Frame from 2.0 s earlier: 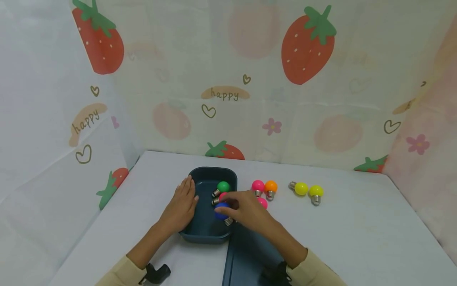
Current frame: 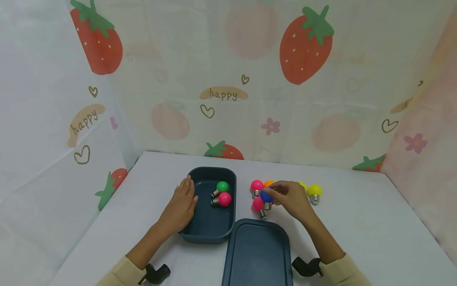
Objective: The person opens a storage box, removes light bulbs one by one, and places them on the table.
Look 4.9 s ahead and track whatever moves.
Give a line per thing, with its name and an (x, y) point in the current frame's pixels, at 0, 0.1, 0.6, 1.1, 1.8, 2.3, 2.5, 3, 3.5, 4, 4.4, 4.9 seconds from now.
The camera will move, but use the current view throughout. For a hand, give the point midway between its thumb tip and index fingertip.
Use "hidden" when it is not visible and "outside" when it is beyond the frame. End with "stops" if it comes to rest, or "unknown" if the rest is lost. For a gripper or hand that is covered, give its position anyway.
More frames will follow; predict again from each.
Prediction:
blue light bulb: (266, 197) (268, 197) (273, 198) (276, 201) (276, 204) stops
right hand: (261, 187) (263, 186) (268, 188) (270, 192) (270, 193) (270, 193) (272, 191) (279, 182) (269, 184) (257, 191) (252, 195) (241, 200)

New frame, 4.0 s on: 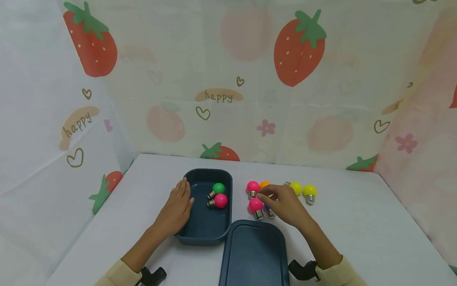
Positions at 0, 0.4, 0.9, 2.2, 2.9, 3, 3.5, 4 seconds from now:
right hand: (253, 192) (248, 196) (237, 202) (211, 196) (213, 199) (213, 200) (213, 202) (209, 199)

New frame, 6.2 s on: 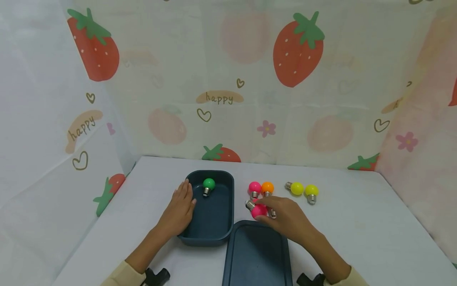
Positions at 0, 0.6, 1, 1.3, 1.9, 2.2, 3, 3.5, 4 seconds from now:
pink light bulb: (257, 211) (263, 209) (267, 205) (270, 203) (279, 198) (284, 197) (291, 201) (290, 205) (289, 208)
right hand: (251, 207) (257, 204) (261, 202) (264, 200) (272, 196) (276, 193) (283, 197) (283, 202) (281, 204)

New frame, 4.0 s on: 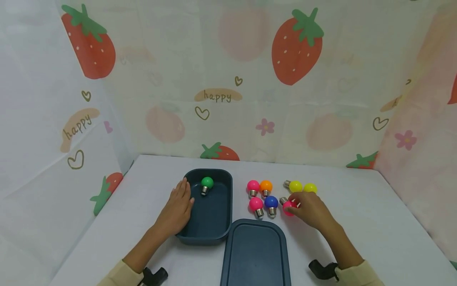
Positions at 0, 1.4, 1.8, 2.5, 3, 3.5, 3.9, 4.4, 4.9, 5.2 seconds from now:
right hand: (280, 203) (283, 200) (288, 193) (271, 193) (242, 194) (221, 187) (213, 185) (208, 181) (206, 181) (206, 184)

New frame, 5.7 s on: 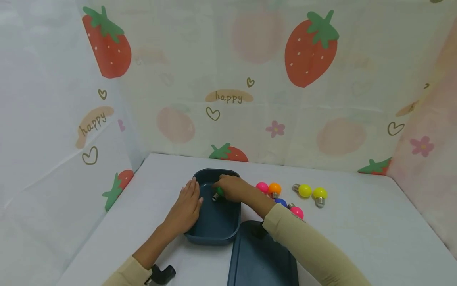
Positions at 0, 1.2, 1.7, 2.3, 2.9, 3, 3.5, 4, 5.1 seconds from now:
green light bulb: (219, 193) (224, 190) (236, 192) (255, 197) (274, 205) (278, 207) (295, 210) (305, 209) (313, 212)
right hand: (216, 189) (219, 188) (231, 191) (250, 196) (268, 202) (271, 203) (286, 205) (295, 203) (304, 207)

